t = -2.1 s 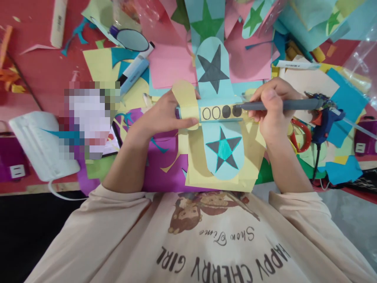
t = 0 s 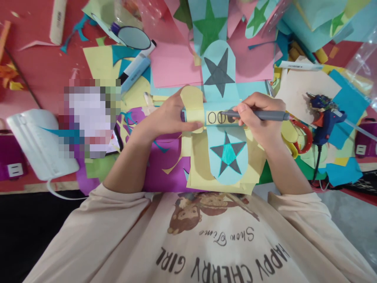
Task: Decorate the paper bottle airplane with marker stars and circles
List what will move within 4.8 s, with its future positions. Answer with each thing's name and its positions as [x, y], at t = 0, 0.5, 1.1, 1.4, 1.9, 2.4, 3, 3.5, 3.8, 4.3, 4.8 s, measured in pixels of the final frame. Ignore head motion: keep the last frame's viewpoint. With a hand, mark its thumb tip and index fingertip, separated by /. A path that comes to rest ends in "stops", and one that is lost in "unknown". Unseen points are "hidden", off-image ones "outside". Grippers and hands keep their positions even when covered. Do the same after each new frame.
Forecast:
right hand: [238, 104]/[240, 121] [231, 107]/[242, 125] [232, 107]/[242, 125] [236, 103]/[241, 121] [234, 104]/[243, 124] [234, 105]/[242, 122] [236, 108]/[245, 123] [240, 103]/[241, 120] [239, 102]/[242, 119] [234, 104]/[245, 123] [236, 101]/[245, 121]

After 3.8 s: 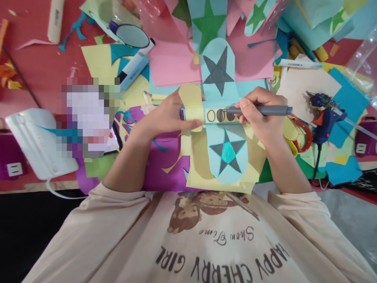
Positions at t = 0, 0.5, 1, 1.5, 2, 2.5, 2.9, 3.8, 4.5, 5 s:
gray marker pen: [258, 110] [259, 113] [260, 112] [258, 110] [261, 111] [273, 109] [250, 117] [244, 119] [246, 116] [249, 114]
right hand: [238, 101]/[241, 118] [234, 103]/[245, 122] [235, 100]/[244, 120] [239, 100]/[242, 117] [240, 97]/[243, 120] [253, 95]/[248, 110] [234, 108]/[235, 114] [230, 111]/[237, 126] [231, 106]/[237, 122] [235, 102]/[239, 119]

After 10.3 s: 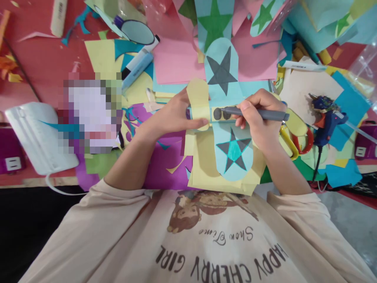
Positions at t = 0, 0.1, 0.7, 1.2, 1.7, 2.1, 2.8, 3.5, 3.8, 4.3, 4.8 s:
bottle airplane with blue paper wings: [234, 112] [235, 112] [232, 87] [249, 104] stops
gray marker pen: [255, 113] [253, 114] [329, 90] [290, 115] [251, 114] [243, 114] [257, 112] [270, 117] [260, 120] [260, 118] [253, 125]
left hand: [212, 124]/[207, 107] [212, 124]/[207, 106] [202, 108]/[195, 77] [220, 120]/[218, 98] [222, 124]/[220, 95] [221, 124]/[219, 94] [221, 124]/[219, 94] [219, 126]/[218, 92] stops
right hand: [240, 101]/[243, 120] [238, 101]/[241, 118] [355, 72]/[312, 76] [271, 100]/[265, 114] [230, 100]/[239, 118] [222, 106]/[231, 119] [242, 97]/[245, 117] [256, 104]/[247, 111] [240, 107]/[244, 121] [242, 106]/[245, 120] [233, 115]/[240, 127]

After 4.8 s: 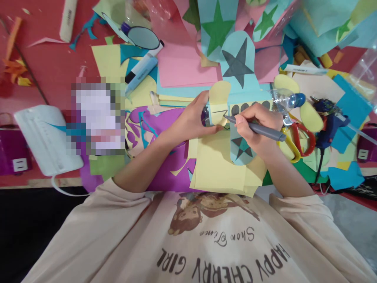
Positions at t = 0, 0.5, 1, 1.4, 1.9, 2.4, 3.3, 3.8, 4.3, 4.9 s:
bottle airplane with blue paper wings: [253, 108] [253, 107] [254, 109] [254, 110] [254, 110] [254, 110] [254, 110] [253, 109] [253, 109] [248, 91]
gray marker pen: [256, 127] [245, 134] [253, 126] [249, 123] [249, 127] [249, 132] [249, 121] [256, 125] [257, 126] [256, 129]
left hand: [221, 128]/[221, 94] [223, 131]/[221, 95] [223, 131]/[222, 97] [224, 131]/[224, 99] [224, 132]/[223, 100] [223, 131]/[222, 98] [223, 130]/[223, 99] [224, 132]/[222, 99] [225, 133]/[223, 98] [221, 130]/[209, 93]
right hand: [236, 118]/[242, 129] [227, 126]/[234, 136] [234, 119]/[236, 126] [228, 117]/[231, 120] [229, 119]/[234, 130] [224, 124]/[233, 135] [230, 115]/[230, 121] [235, 114]/[245, 128] [236, 115]/[246, 130] [236, 120]/[234, 117]

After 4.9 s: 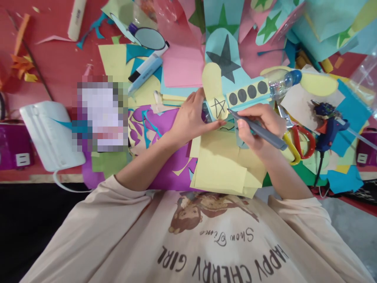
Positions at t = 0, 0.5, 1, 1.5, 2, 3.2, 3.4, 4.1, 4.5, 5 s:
bottle airplane with blue paper wings: [250, 93] [251, 93] [252, 97] [253, 98] [253, 97] [255, 117] [255, 117] [255, 118] [255, 118] [253, 115]
gray marker pen: [258, 130] [249, 135] [244, 133] [242, 132] [251, 137] [258, 127] [258, 127] [259, 129] [260, 128] [261, 126]
left hand: [222, 131]/[212, 94] [222, 131]/[212, 98] [226, 132]/[214, 101] [229, 127]/[213, 102] [227, 129]/[214, 99] [223, 132]/[226, 103] [222, 132]/[226, 103] [223, 130]/[227, 104] [221, 131]/[226, 104] [223, 132]/[219, 103]
right hand: [238, 121]/[237, 118] [229, 126]/[230, 127] [223, 127]/[222, 125] [222, 128]/[221, 125] [231, 125]/[234, 131] [236, 118]/[235, 125] [236, 119]/[235, 127] [237, 119]/[239, 130] [237, 119]/[239, 129] [241, 117]/[240, 126]

